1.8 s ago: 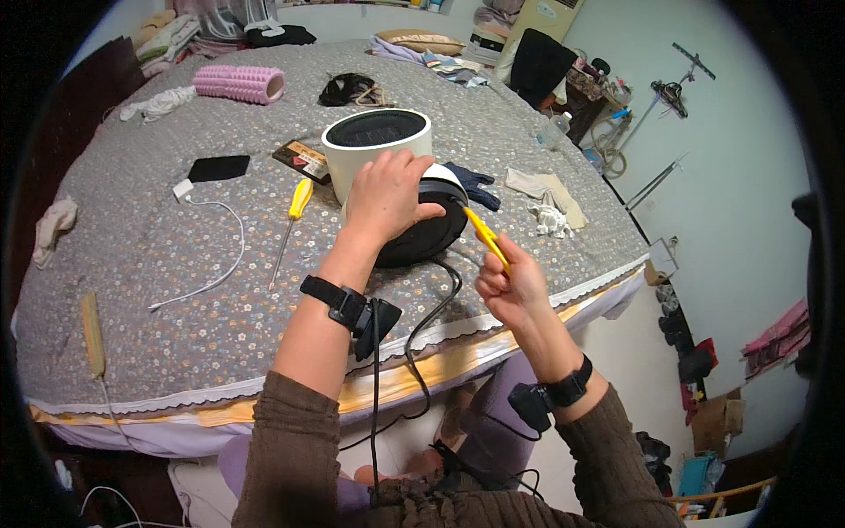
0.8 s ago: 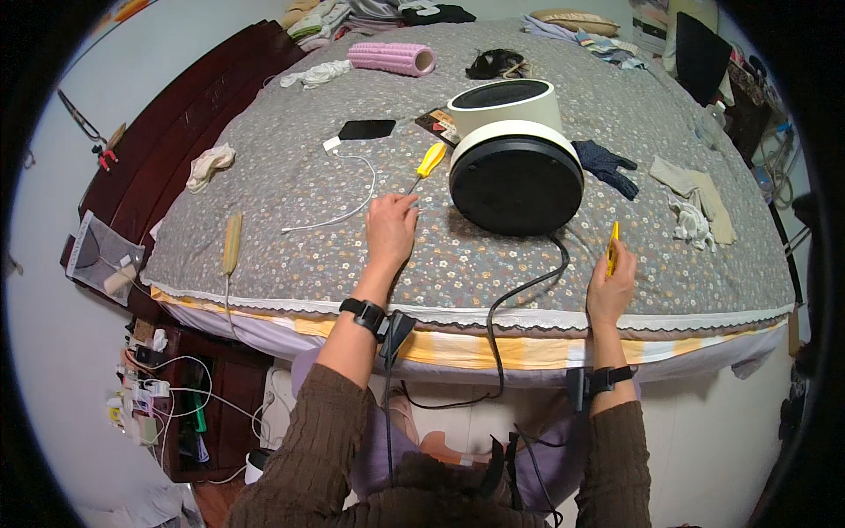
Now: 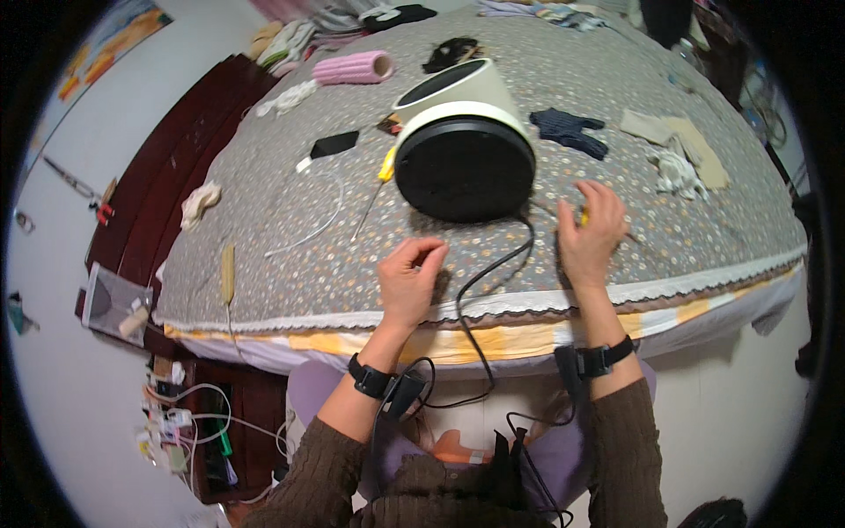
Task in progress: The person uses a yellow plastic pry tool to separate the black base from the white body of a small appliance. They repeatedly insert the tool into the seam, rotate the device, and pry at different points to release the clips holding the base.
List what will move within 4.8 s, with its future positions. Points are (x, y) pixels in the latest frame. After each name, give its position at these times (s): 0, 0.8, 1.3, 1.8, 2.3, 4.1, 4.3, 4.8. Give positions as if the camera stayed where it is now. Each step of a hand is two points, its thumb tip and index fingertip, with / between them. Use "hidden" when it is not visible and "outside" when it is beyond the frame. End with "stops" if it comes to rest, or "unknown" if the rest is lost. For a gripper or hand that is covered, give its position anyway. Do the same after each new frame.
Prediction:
white desk fan with round black base: (462, 141) (455, 139) (408, 115) (387, 114) (384, 114) (404, 115) (407, 114) (405, 132)
tiny screw: hidden (417, 189) (413, 178) (395, 130) (397, 115) hidden hidden hidden
left hand: (442, 248)/(440, 244) (417, 197)/(415, 188) (410, 185)/(407, 179) (389, 142)/(388, 133) (389, 117)/(395, 115) (396, 135)/(388, 95) (405, 139)/(389, 97) (421, 157)/(391, 116)
right hand: (563, 204)/(580, 182) (500, 201)/(509, 146) (441, 130)/(458, 103) (424, 108)/(438, 85) (404, 126)/(430, 97) (414, 145)/(426, 107) (421, 150)/(429, 106) (438, 160)/(428, 109)

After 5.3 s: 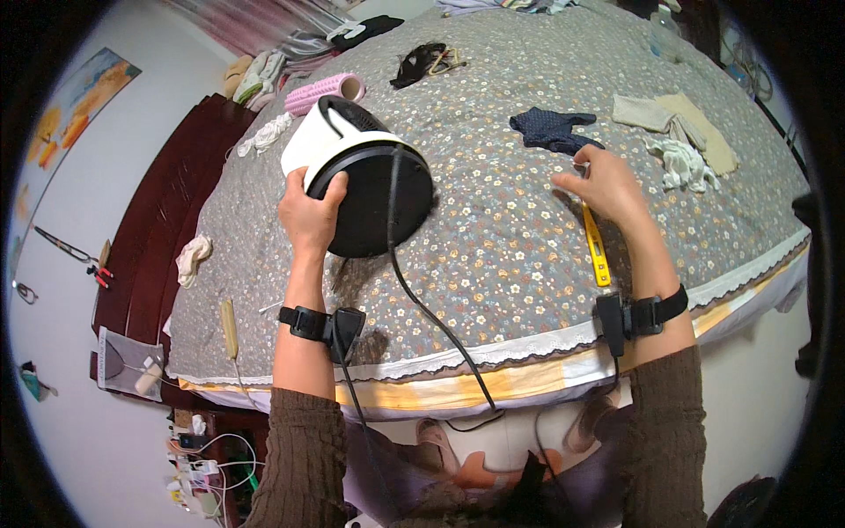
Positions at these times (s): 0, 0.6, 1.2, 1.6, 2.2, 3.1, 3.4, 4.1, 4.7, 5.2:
white desk fan with round black base: (357, 176) (339, 195) (339, 199) (335, 203) (327, 210) (308, 217) stops
yellow pen-shaped tester screwdriver: (595, 246) (596, 247) (518, 222) (482, 231) (376, 239) (296, 271) (297, 273) (293, 278) (287, 286) (292, 273)
left hand: (343, 175)/(310, 171) (289, 201)/(289, 210) (302, 210)/(295, 217) (309, 217)/(288, 208) (321, 236)/(296, 214) (331, 242)/(299, 215) stops
right hand: (558, 179)/(581, 159) (569, 218)/(587, 212) (516, 193)/(516, 191) (484, 209)/(484, 192) (392, 222)/(396, 207) (360, 247)/(356, 232) (359, 250)/(356, 233) (350, 258)/(343, 234) (336, 249)/(344, 242) (345, 245)/(353, 235)

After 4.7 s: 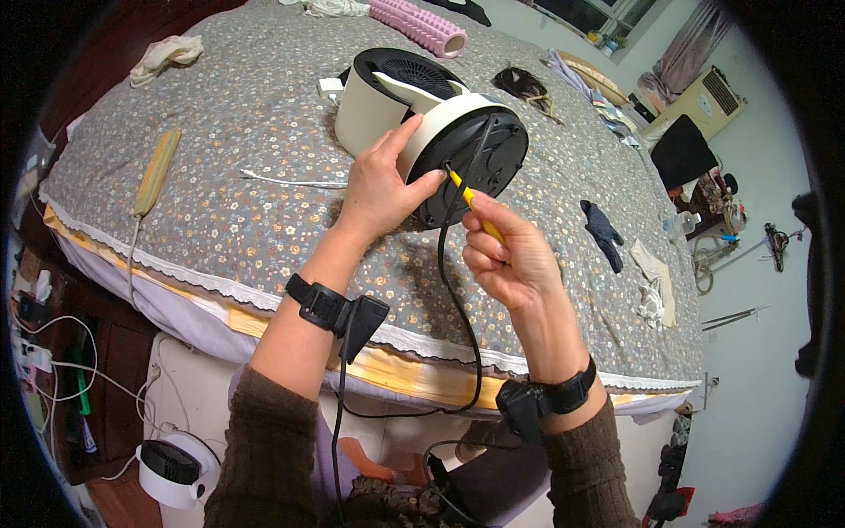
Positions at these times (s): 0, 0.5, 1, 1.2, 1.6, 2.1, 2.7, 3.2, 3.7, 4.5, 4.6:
yellow pen-shaped tester screwdriver: (477, 209) (483, 196) (491, 220) (487, 220) (476, 206) (475, 208) (487, 213) (476, 205) stops
left hand: (440, 177)/(417, 121) (444, 175)/(419, 118) (451, 185)/(453, 169) (453, 187)/(447, 185) (439, 173)/(390, 108) (445, 184)/(406, 136) stops
right hand: (478, 197)/(475, 194) (477, 198)/(485, 195) (488, 185)/(478, 197) (482, 191)/(470, 200) (482, 229)/(499, 216) (475, 227)/(488, 223) (505, 203)/(483, 200) (477, 222)/(484, 207) (490, 195)/(463, 203) (474, 212)/(481, 204) (473, 201)/(476, 198)

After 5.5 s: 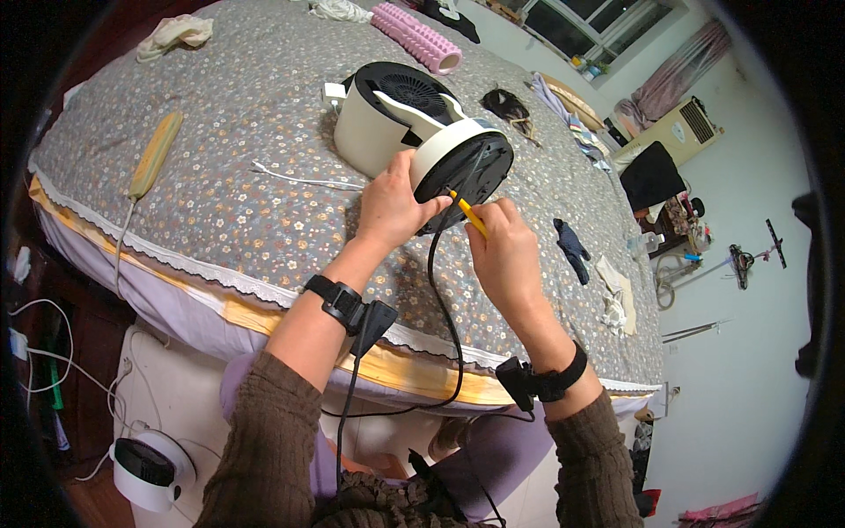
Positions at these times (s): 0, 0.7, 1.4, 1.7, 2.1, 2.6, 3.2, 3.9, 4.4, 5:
white desk fan with round black base: (422, 141) (422, 142) (419, 141) (418, 140) (419, 140) (420, 140) (434, 157) stops
left hand: (445, 197)/(413, 153) (443, 198)/(413, 154) (446, 201)/(412, 156) (445, 199)/(411, 155) (449, 199)/(415, 156) (446, 200)/(413, 153) (435, 199)/(407, 142) (421, 192)/(406, 148) stops
right hand: (472, 228)/(478, 212) (466, 213)/(464, 216) (473, 219)/(475, 206) (476, 205)/(462, 209) (473, 234)/(479, 207) (486, 224)/(491, 213) (475, 239)/(483, 224) (461, 226)/(471, 224) stops

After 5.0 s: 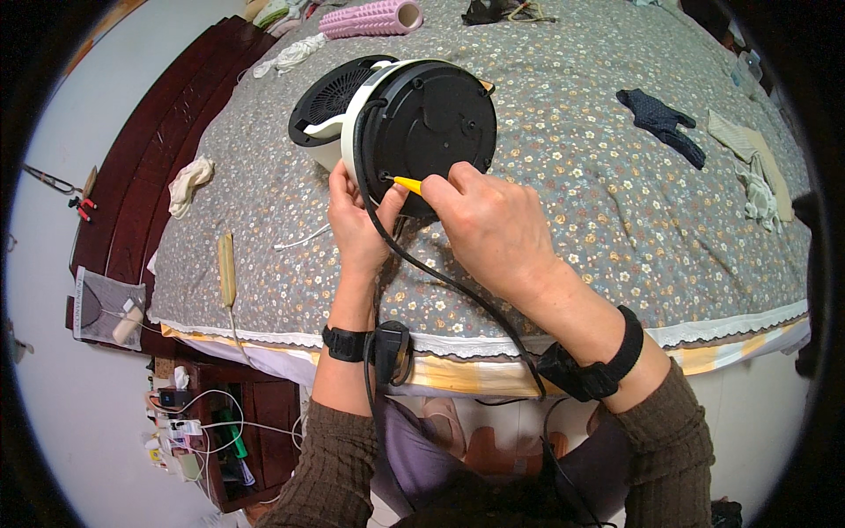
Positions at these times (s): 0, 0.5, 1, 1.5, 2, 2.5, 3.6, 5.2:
yellow pen-shaped tester screwdriver: (428, 191) (426, 193) (425, 190) (423, 186) (420, 184) (435, 216) (422, 200) (416, 198)
left hand: (403, 183)/(361, 153) (404, 181)/(361, 154) (406, 183)/(363, 155) (406, 182)/(364, 155) (410, 182)/(363, 153) (409, 183)/(364, 154) (401, 184)/(360, 157) (398, 175)/(343, 145)
right hand: (440, 201)/(442, 196) (432, 212)/(440, 209) (430, 210)/(436, 204) (425, 214)/(436, 213) (427, 213)/(435, 211) (427, 190)/(413, 194) (418, 186)/(411, 195) (427, 221)/(454, 210)

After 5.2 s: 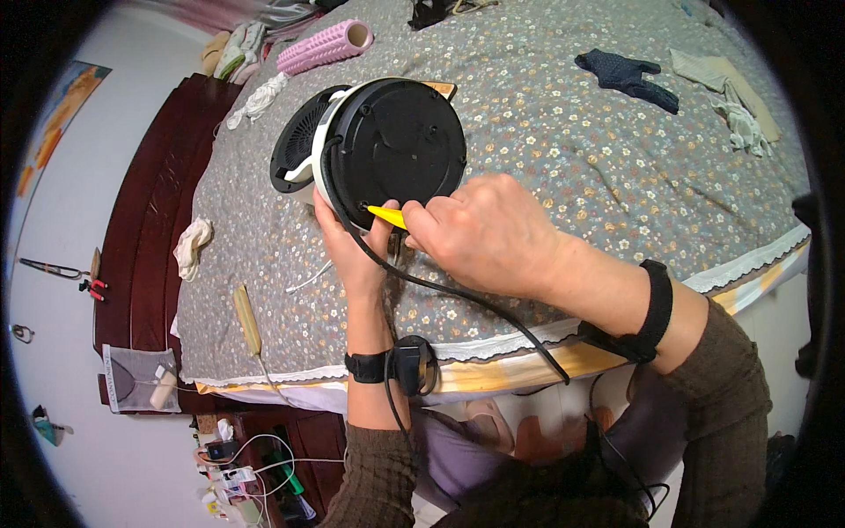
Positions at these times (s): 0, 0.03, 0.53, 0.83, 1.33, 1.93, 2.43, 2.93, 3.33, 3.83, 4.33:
yellow pen-shaped tester screwdriver: (401, 220) (401, 220) (406, 220) (410, 227) (402, 220) (399, 223) (392, 221) (417, 235) (398, 225) (422, 237) (442, 225)
left hand: (383, 199)/(325, 183) (389, 198)/(336, 178) (386, 204)/(346, 187) stops
right hand: (417, 239)/(439, 223) (416, 240)/(440, 224) (399, 214)/(413, 226) (419, 212)/(409, 237) (404, 239)/(422, 233) (398, 213)/(402, 219) (403, 232)/(404, 225) (391, 206)/(383, 228) (385, 229)/(409, 228) (390, 205)/(387, 233) (431, 249)/(431, 230)

